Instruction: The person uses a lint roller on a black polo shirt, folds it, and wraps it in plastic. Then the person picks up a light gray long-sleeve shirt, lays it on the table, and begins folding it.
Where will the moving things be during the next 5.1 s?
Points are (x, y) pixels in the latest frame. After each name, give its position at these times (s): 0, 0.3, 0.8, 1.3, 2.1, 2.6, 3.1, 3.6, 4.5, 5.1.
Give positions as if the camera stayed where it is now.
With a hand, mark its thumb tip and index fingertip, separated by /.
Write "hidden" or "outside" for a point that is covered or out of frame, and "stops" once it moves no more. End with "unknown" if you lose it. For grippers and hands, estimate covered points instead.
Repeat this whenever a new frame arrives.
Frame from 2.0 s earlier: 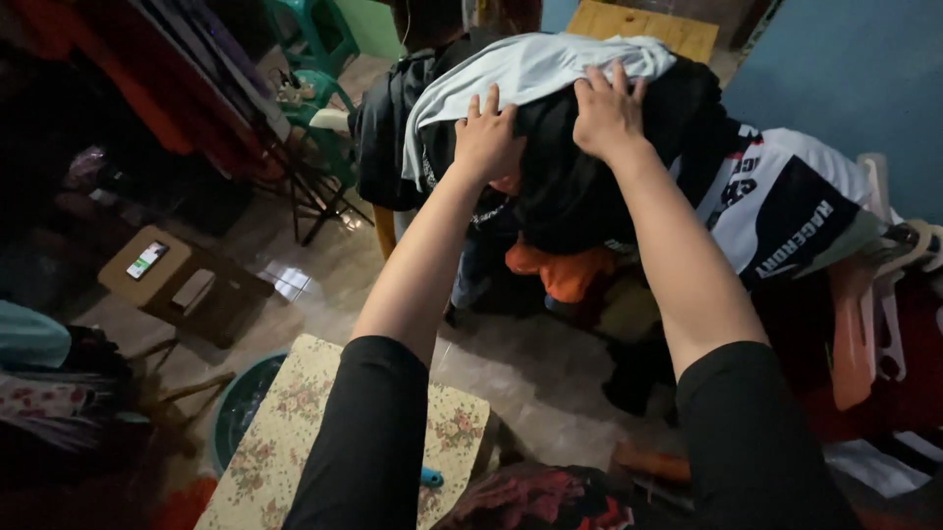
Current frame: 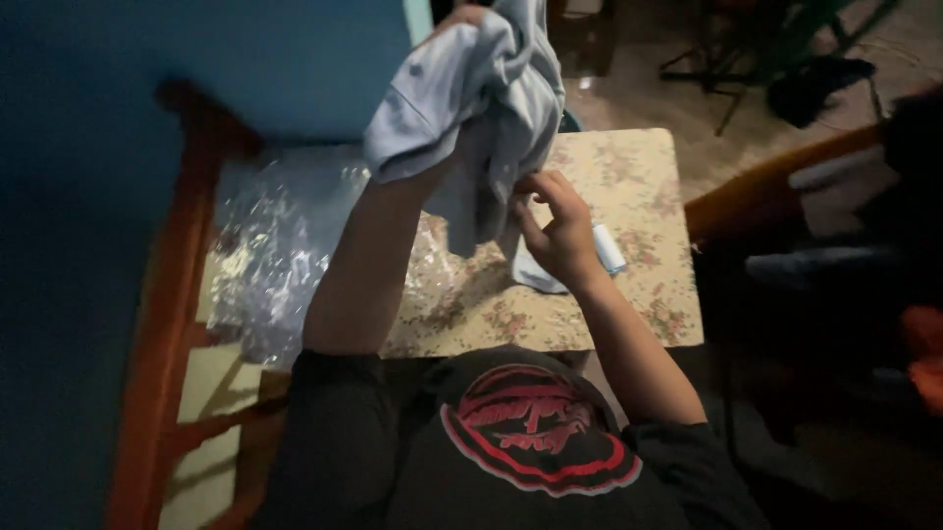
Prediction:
light gray long-sleeve shirt: (479, 118) (455, 164) (492, 197) (508, 261) (535, 267) (532, 266) (517, 255) (525, 183) (510, 95) (543, 130)
left hand: outside (418, 79)/(419, 59) (341, 172)/(353, 156) (499, 284)/(487, 238) (530, 304)/(530, 291) (507, 273)/(495, 275) (446, 254)/(450, 238) (414, 156)/(411, 161) (283, 10)/(271, 37) (332, 15)/(335, 32)
right hand: (516, 203)/(515, 184) (501, 207)/(497, 188) (610, 150)/(602, 173) (538, 277)/(542, 269) (548, 287)/(544, 296) (554, 272)/(564, 263) (588, 220)/(589, 212) (620, 139)/(636, 148) outside/(819, 23) (746, 7)/(740, 19)

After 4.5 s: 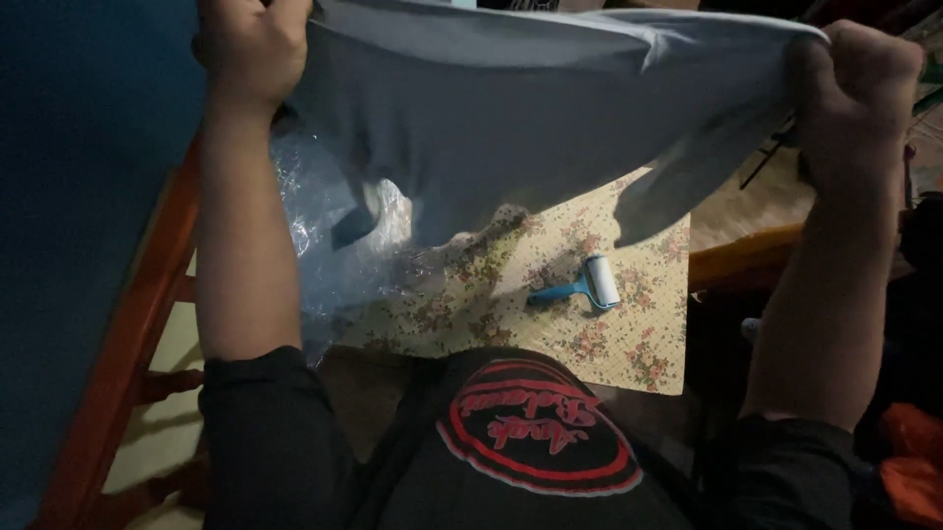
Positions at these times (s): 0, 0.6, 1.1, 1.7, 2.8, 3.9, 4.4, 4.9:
light gray long-sleeve shirt: (516, 110) (545, 149) (535, 158) (582, 152) (566, 165) (551, 244) (526, 230) (524, 250)
left hand: outside/(287, 13) (355, 1)/(355, 19) (409, 33)/(386, 61) (460, 126)/(475, 107) (410, 63)/(411, 83) (390, 147)/(391, 158) (478, 294)/(463, 259) (450, 315)/(443, 312)
right hand: (799, 40)/(823, 95) (757, 66)/(750, 77) (692, 157)/(693, 100) (814, 44)/(799, 94) (767, 118)/(775, 125) (756, 176)/(755, 183) (590, 261)/(604, 241) (606, 327)/(602, 321)

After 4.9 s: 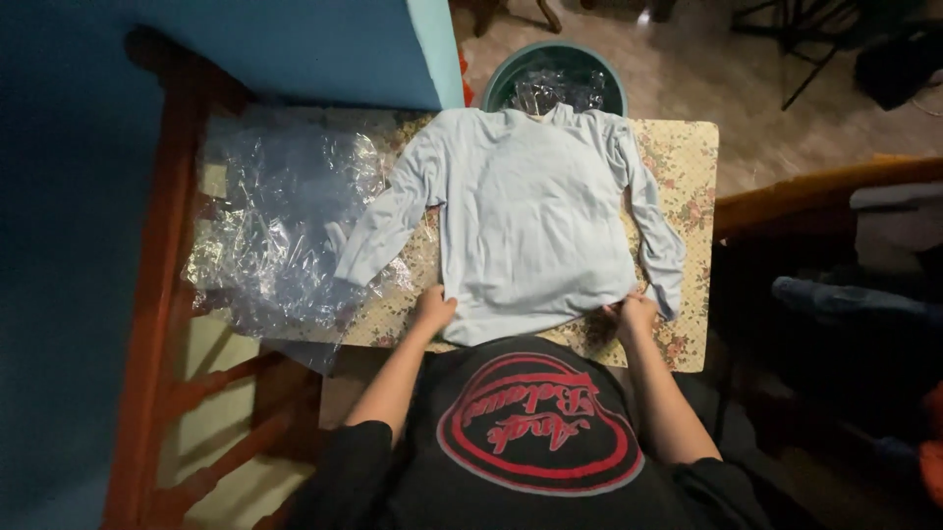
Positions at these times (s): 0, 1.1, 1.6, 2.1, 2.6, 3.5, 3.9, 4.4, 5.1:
light gray long-sleeve shirt: (530, 221) (523, 222) (519, 229) (514, 231) (524, 218) (518, 232) (526, 234) (529, 240) (531, 240)
blue-handled lint roller: hidden (629, 271) (633, 278) (622, 270) (481, 237) (336, 182) stops
left hand: (457, 299)/(451, 294) (440, 320)/(438, 314) (437, 325)/(432, 320) (467, 320)/(457, 303) (475, 278)/(463, 255) (386, 247)/(376, 237) (439, 316)/(426, 304) (443, 346)/(424, 352) (435, 356)/(438, 348)
right hand: (623, 297)/(620, 290) (605, 270)/(601, 268) (627, 268)/(621, 279) (611, 285)/(621, 289) (518, 273)/(526, 256) (627, 352)/(628, 347) (627, 300)/(657, 291) (750, 262)/(752, 258) (652, 299)/(651, 304)

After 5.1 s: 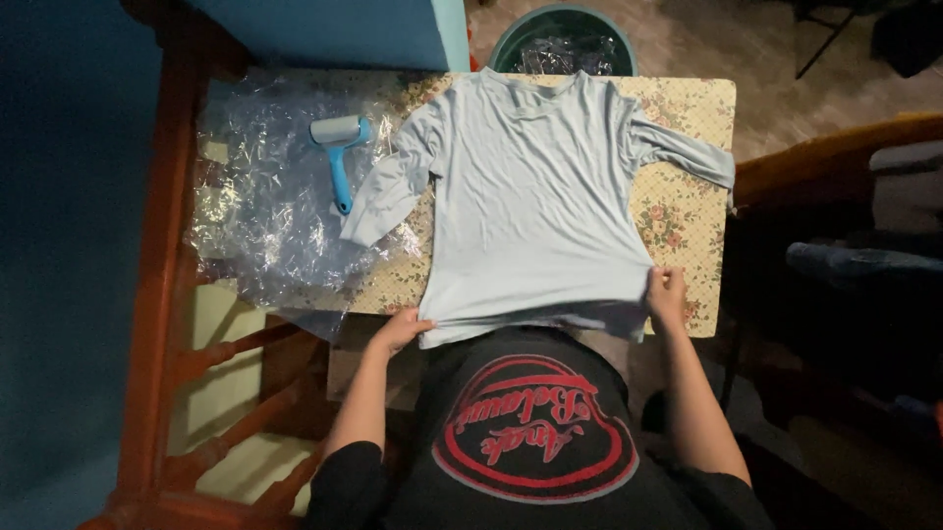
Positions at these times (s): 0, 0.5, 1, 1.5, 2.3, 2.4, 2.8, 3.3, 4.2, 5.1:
left hand: (437, 324)/(441, 317) (436, 345)/(431, 339) (434, 329)/(434, 330) (429, 285)/(425, 290) (363, 224)/(357, 223) (356, 217)/(354, 219) (346, 230)/(343, 231) (291, 166)/(291, 164) (472, 174)/(465, 147) (485, 154)/(481, 120)
right hand: (657, 266)/(656, 271) (620, 322)/(624, 324) (618, 333)/(626, 333) (625, 293)/(631, 287) (659, 175)/(684, 148) (659, 175)/(683, 149) (657, 179)/(684, 149) (658, 180)/(684, 148) (601, 173)/(617, 141) (581, 121)/(598, 83)

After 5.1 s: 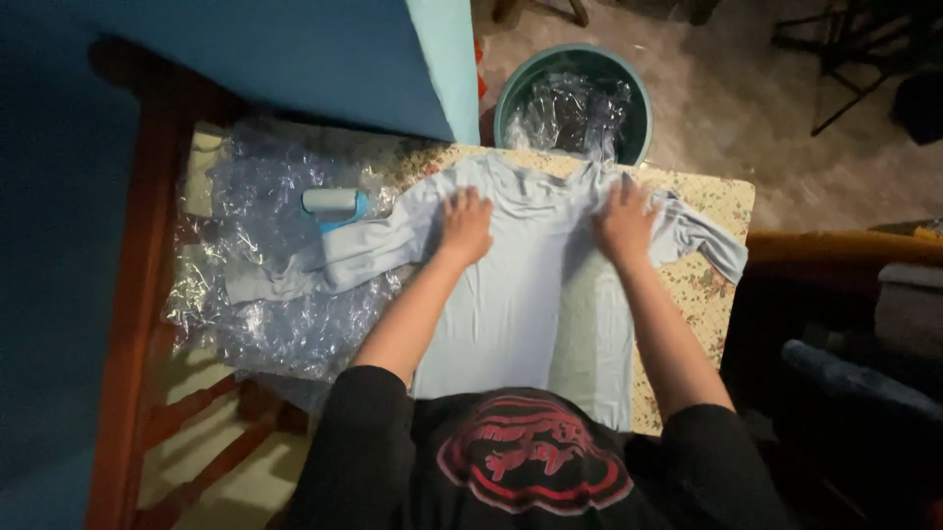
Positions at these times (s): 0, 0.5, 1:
left hand: (489, 236)/(488, 200) (496, 224)/(495, 188) (429, 352)/(417, 339)
right hand: (593, 216)/(615, 180) (572, 203)/(611, 168) (605, 355)/(641, 347)

